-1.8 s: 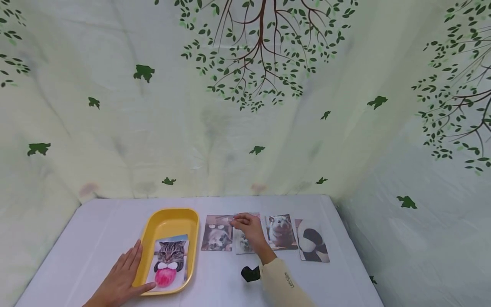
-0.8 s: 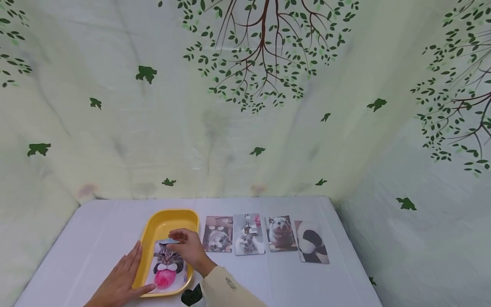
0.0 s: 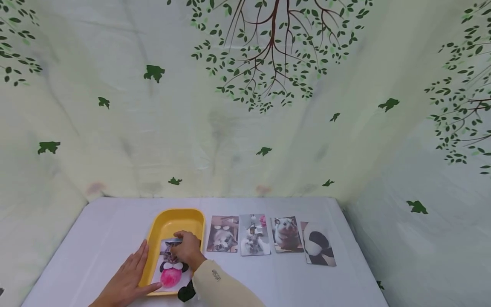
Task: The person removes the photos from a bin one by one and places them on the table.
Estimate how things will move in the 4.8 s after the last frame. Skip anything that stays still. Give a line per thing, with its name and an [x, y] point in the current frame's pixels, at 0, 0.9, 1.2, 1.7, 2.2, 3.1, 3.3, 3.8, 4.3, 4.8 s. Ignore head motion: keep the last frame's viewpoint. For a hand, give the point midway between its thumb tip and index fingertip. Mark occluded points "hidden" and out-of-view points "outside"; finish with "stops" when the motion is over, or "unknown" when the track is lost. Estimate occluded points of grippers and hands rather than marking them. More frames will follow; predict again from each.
photo of tabby cat with pink pom-pom: [173, 265] [172, 268] [171, 266] [168, 262] [180, 252] [226, 258] [225, 272] [219, 282] stops
right hand: [165, 243] [160, 245] [162, 244] [163, 240] [181, 229] [228, 236] [226, 248] [218, 257] [217, 255] [210, 244]

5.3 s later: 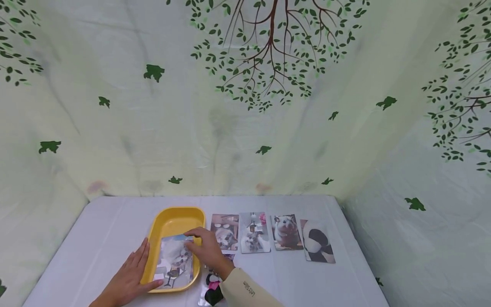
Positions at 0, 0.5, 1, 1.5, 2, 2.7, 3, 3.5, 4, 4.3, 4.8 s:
gray-white photo of pet with wine glass: [175, 261] [175, 261] [175, 262] [173, 263] [171, 265] [169, 265] [169, 266] [179, 253] [191, 247] [210, 247] [240, 265]
right hand: [178, 238] [165, 241] [165, 243] [163, 244] [162, 244] [160, 245] [161, 244] [175, 231] [197, 224] [214, 225] [237, 241]

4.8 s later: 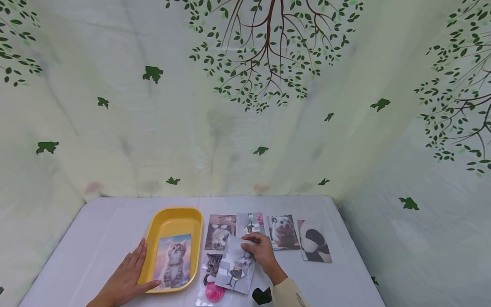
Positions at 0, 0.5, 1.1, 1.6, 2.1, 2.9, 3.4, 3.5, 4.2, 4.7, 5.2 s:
gray-white photo of pet with wine glass: [237, 264] [257, 281] stops
photo of kitten against pastel sky: [173, 262] [173, 262] [173, 262] [173, 262] [173, 262] [173, 262] [171, 263] [169, 264] [166, 264] [169, 259] [178, 247]
right hand: [235, 240] [248, 257] [246, 260] [242, 256] [196, 237] [164, 234] [164, 237] [164, 239] [161, 243] [166, 234] [183, 221]

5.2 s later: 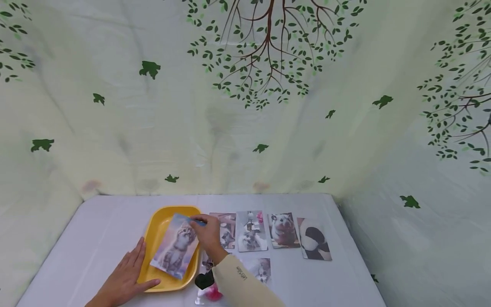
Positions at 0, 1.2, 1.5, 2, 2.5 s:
photo of kitten against pastel sky: [176, 246] [234, 262] [254, 268] [289, 277] [295, 282]
right hand: [182, 220] [233, 233] [251, 240] [280, 248] [283, 254]

